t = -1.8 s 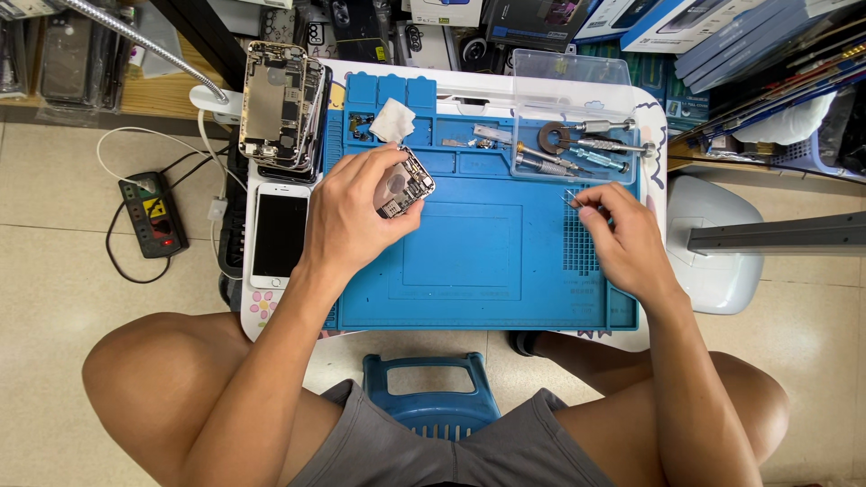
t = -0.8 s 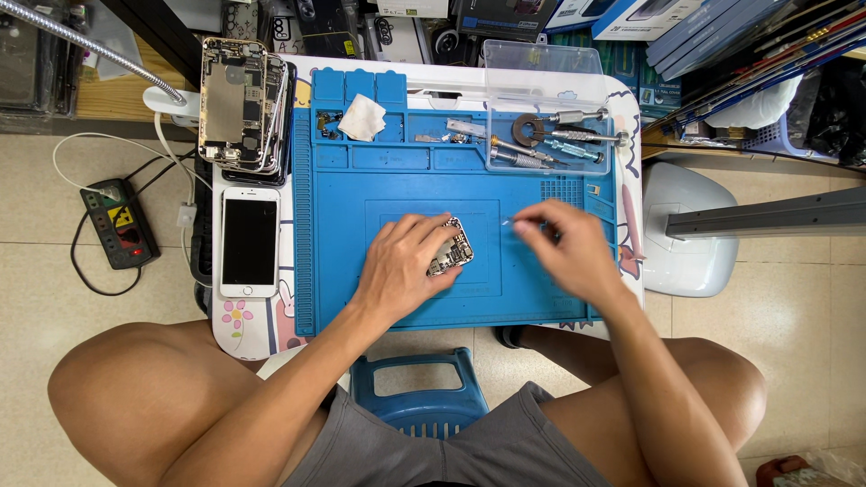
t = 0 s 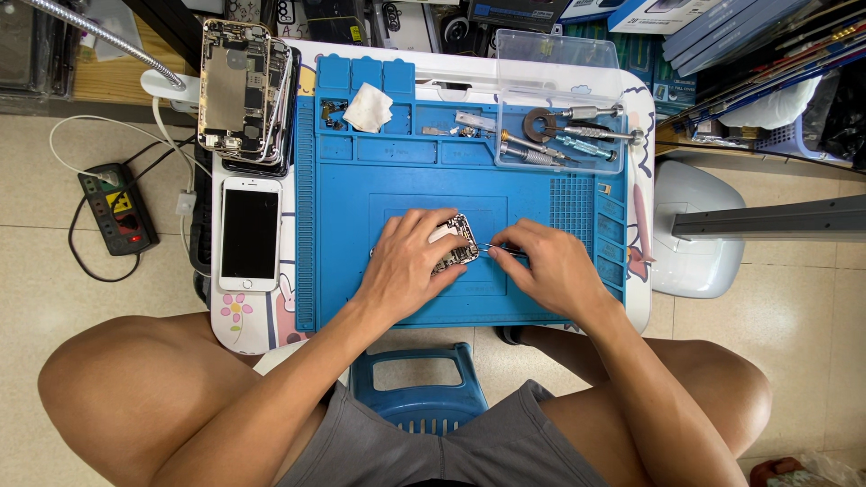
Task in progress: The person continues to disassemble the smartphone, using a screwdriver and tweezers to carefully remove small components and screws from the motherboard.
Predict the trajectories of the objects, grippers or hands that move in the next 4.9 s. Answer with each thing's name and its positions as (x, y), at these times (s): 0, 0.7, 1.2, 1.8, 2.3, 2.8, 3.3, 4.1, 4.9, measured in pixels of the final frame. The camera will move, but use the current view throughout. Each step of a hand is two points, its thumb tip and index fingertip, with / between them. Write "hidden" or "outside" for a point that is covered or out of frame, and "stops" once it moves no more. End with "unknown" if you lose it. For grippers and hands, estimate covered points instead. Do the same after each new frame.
curved metal tweezers: (509, 250) (511, 254) (509, 257) (510, 257) (522, 248) (510, 259) (511, 262) (526, 252) (512, 252)
right hand: (493, 248)/(493, 246) (502, 253)/(501, 251) (499, 254)/(500, 252) (499, 254)/(498, 254) (513, 246)/(509, 246) (501, 255)/(500, 254) (500, 259)/(498, 258) (509, 248)/(507, 246) (497, 247)/(491, 245)

